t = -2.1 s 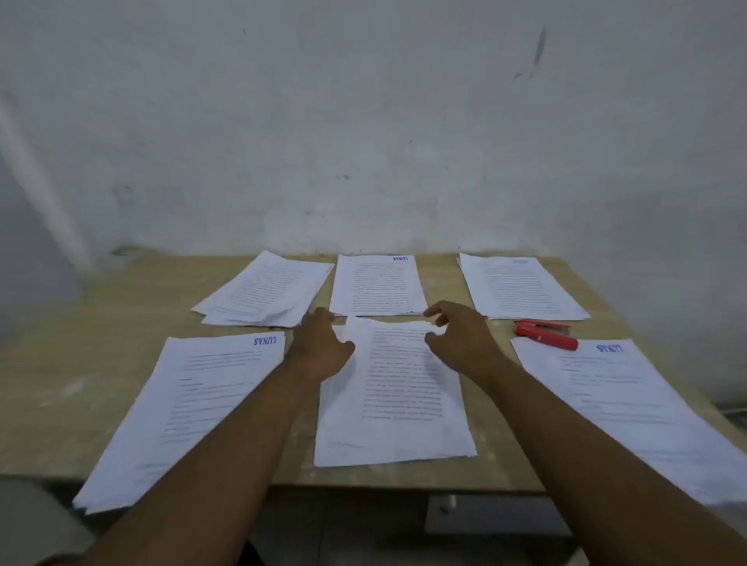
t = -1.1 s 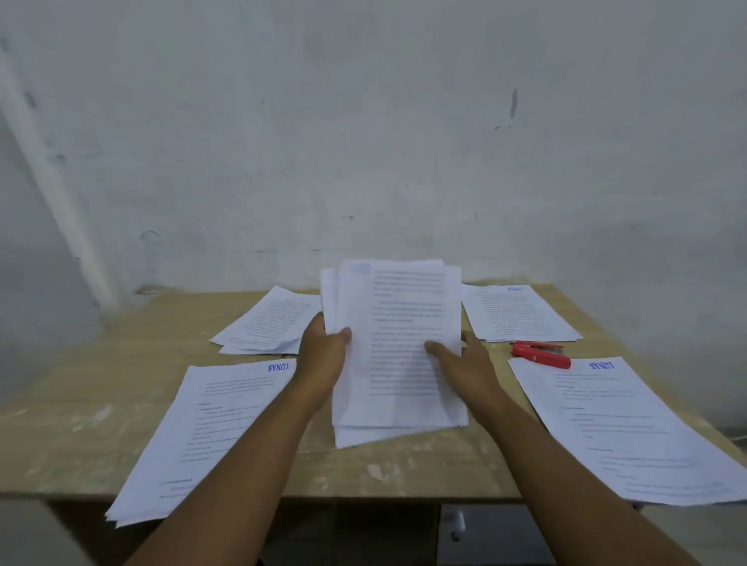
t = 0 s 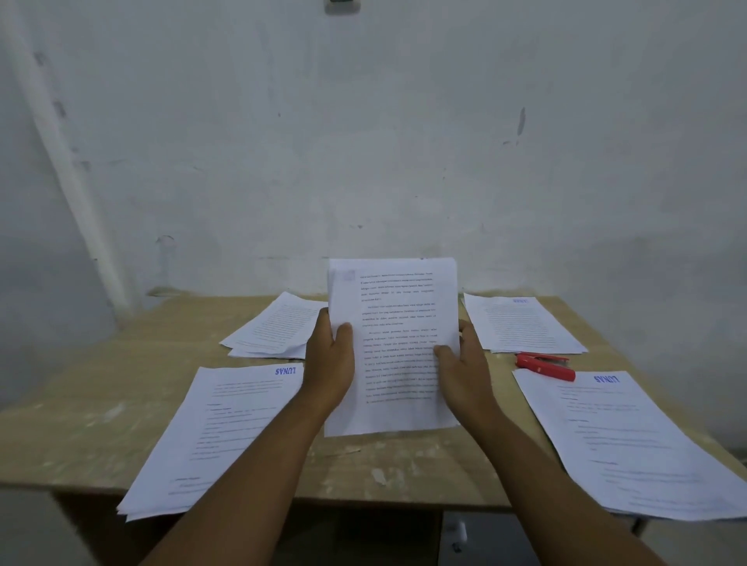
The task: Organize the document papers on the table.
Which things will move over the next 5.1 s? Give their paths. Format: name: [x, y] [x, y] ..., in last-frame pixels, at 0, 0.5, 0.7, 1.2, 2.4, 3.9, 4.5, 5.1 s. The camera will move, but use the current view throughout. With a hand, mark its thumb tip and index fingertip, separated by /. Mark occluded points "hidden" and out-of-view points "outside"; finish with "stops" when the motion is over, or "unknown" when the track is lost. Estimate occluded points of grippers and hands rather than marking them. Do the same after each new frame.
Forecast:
stack of printed papers: [393, 345] [395, 418] [398, 425] [396, 426] [378, 447] [380, 456] stops
red stapler: [545, 366] [545, 366] [545, 366] [536, 360] [448, 332] [396, 355] stops
left hand: [344, 324]/[345, 313] [348, 383]/[342, 387] [352, 384]/[343, 385] [356, 380]/[346, 381] [373, 363]/[387, 357] [389, 376]/[391, 386] [392, 375]/[394, 387] [393, 377]/[397, 389]
right hand: [441, 346]/[441, 326] [439, 397]/[451, 409] [475, 375]/[474, 372] [539, 370]/[536, 361] [449, 329]/[446, 331] [393, 370]/[391, 352] [399, 370]/[394, 360] [401, 372]/[397, 365]

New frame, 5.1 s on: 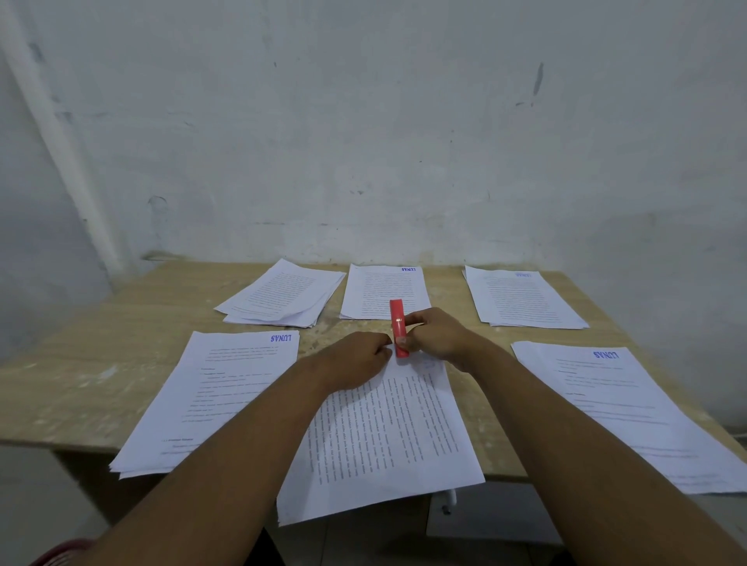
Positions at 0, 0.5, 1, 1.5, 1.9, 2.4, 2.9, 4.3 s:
stack of printed papers: [378, 425] [378, 423] [378, 421] [378, 419] [376, 418] [377, 421] [344, 385] [136, 330]
red stapler: [398, 327] [400, 326] [420, 304] [449, 308] [447, 331] [446, 333] [438, 349] [432, 375]
left hand: [390, 346]/[393, 359] [390, 344]/[392, 355] [386, 345]/[379, 361] [385, 343]/[381, 356] [382, 347]/[386, 345] [383, 349]/[387, 347] [334, 311]/[337, 319] [94, 333]/[84, 314]
right hand: [397, 342]/[393, 335] [399, 340]/[395, 333] [425, 313]/[413, 317] [420, 335]/[428, 316] [426, 369]/[427, 333] [423, 365]/[425, 333] [427, 354]/[438, 358] [183, 333]/[186, 323]

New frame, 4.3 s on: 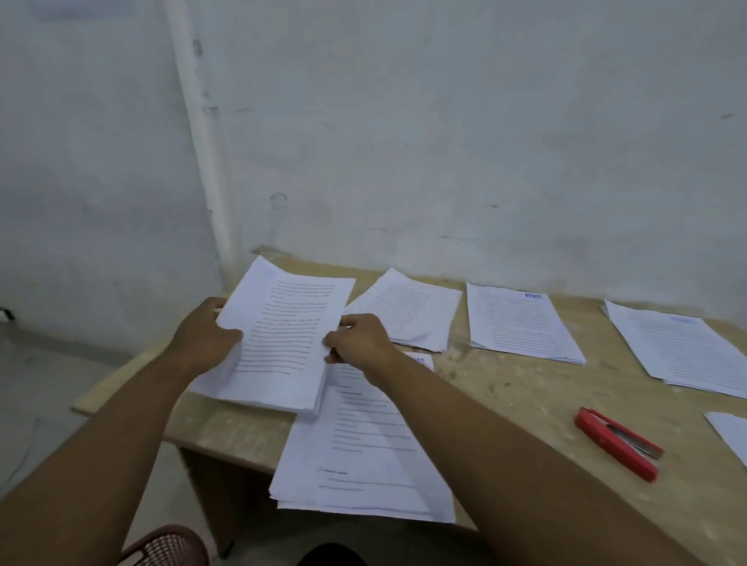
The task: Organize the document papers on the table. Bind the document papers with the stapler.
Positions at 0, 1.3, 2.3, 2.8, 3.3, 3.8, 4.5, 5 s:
stack of printed papers: [278, 335] [255, 347] stops
stack of printed papers with blue stamp: [364, 434] [368, 427] [466, 397] [605, 376] [608, 378] [577, 405] [558, 463] [574, 486]
red stapler: [619, 442] [619, 442] [619, 442] [619, 442] [619, 442] [619, 442] [629, 381] [586, 341]
left hand: [240, 333]/[230, 310] [335, 377]/[307, 370] [416, 314]/[409, 286] [493, 318]/[482, 294] [495, 332]/[487, 314] [481, 325]/[483, 325] [502, 354]/[497, 376] [546, 380]/[532, 392]
right hand: [328, 346]/[328, 335] [412, 399]/[420, 377] [491, 359]/[490, 346] [598, 343]/[604, 321] [607, 367]/[605, 346] [646, 398]/[613, 377] [622, 385]/[619, 403] [581, 344]/[567, 352]

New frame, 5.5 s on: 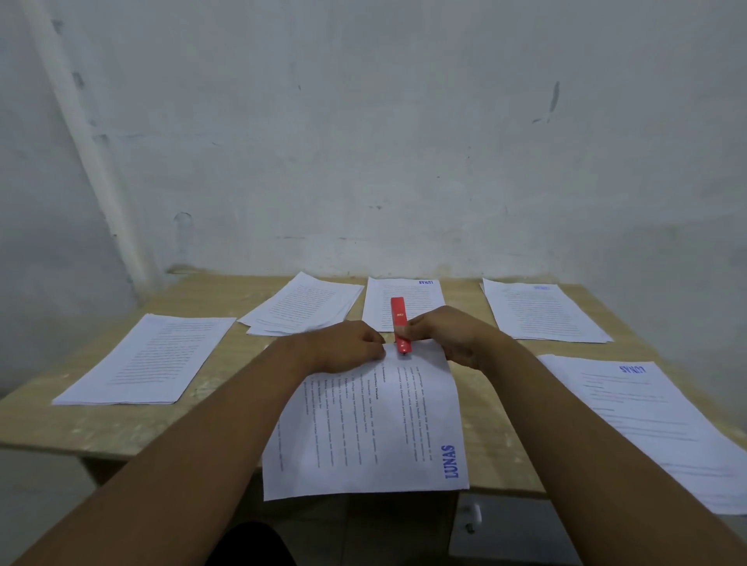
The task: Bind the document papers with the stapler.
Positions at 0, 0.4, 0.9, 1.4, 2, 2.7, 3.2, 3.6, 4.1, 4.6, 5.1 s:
stack of printed papers with blue stamp: [365, 415] [367, 419] [363, 421] [363, 422] [364, 424] [361, 423] [358, 423] [344, 415] [341, 409] [353, 347] [262, 340]
red stapler: [400, 324] [401, 328] [404, 330] [407, 332] [405, 332] [444, 348] [440, 380] stops
left hand: [386, 346]/[384, 351] [387, 350]/[382, 367] [389, 351]/[384, 369] [390, 355]/[388, 370] [390, 354]/[380, 374] [376, 355]/[360, 365] [377, 363]/[377, 359] [376, 356]/[379, 349] [367, 353]/[372, 350] [327, 288]/[319, 280] [213, 326]/[217, 319]
right hand: [393, 331]/[395, 324] [395, 334]/[402, 339] [399, 340]/[402, 337] [405, 342]/[408, 340] [398, 342]/[403, 337] [435, 345]/[445, 355] [439, 353]/[445, 340] [431, 374]/[416, 376] [412, 381]/[403, 382] [413, 319]/[417, 315] [302, 355]/[300, 333]

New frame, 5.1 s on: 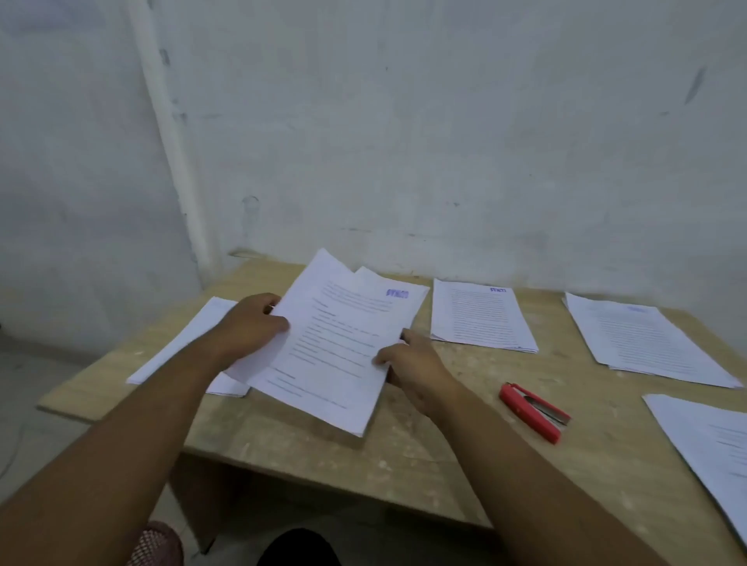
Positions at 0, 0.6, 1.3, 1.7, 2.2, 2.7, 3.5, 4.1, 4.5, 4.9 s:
stack of printed papers with blue stamp: [333, 341] [223, 346] [216, 346] stops
stack of printed papers: [373, 278] [373, 278] [373, 278] [373, 303] [375, 294] [373, 261] [435, 328] [442, 333] [441, 329] [434, 338]
left hand: [287, 322]/[289, 314] [181, 344]/[183, 342] [294, 314]/[288, 295] [345, 305]/[319, 304] [339, 298]/[336, 298] [333, 286]/[329, 267] [389, 304]/[379, 304] [398, 305]/[400, 291] [396, 316]/[393, 302] [380, 300]/[385, 295]
right hand: [377, 364]/[375, 339] [274, 355]/[272, 351] [378, 318]/[382, 307] [391, 328]/[393, 329] [392, 329]/[393, 330] [409, 293]/[433, 285] [476, 333]/[483, 310] [493, 335]/[503, 313] [493, 339]/[497, 321] [521, 370]/[496, 342]

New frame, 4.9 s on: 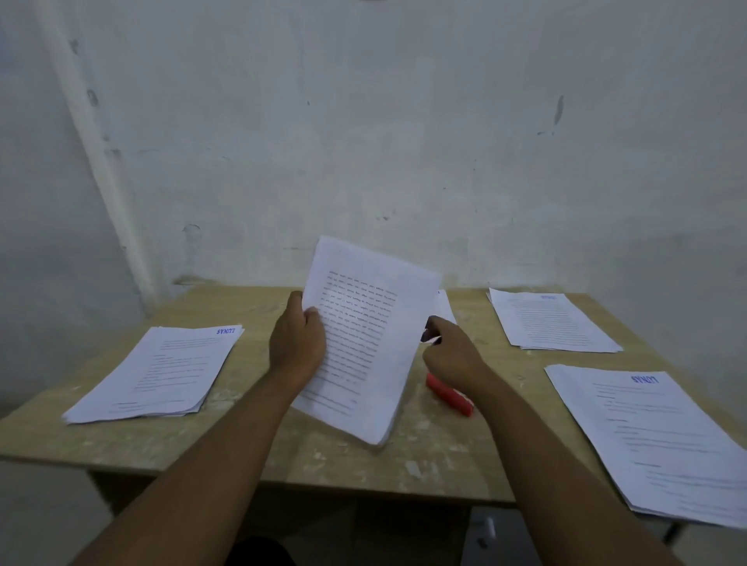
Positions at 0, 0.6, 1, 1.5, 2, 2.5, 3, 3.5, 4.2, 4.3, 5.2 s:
stack of printed papers: [362, 338] [353, 418] [366, 451] [368, 456] [371, 457] [371, 459] [371, 460] [372, 461] [371, 460] [371, 460] [365, 402]
red stapler: [449, 394] [452, 373] [433, 346] [407, 356] [397, 362] [395, 367] [396, 369] [396, 370] [396, 370] [398, 369] [458, 340]
left hand: [309, 309]/[315, 304] [353, 354]/[353, 366] [373, 381]/[373, 381] [374, 390]/[369, 398] [373, 391]/[371, 397] [374, 391]/[370, 399] [374, 391]/[370, 398] [374, 391]/[371, 398] [374, 391]/[372, 396] [373, 391]/[371, 398] [378, 333]/[369, 347]
right hand: [434, 356]/[412, 335] [444, 372]/[457, 384] [423, 348]/[424, 352] [399, 366]/[401, 369] [390, 382]/[392, 385] [389, 392]/[392, 391] [394, 393]/[393, 389] [397, 394]/[393, 391] [396, 394]/[395, 394] [393, 388]/[392, 392] [452, 342]/[449, 335]

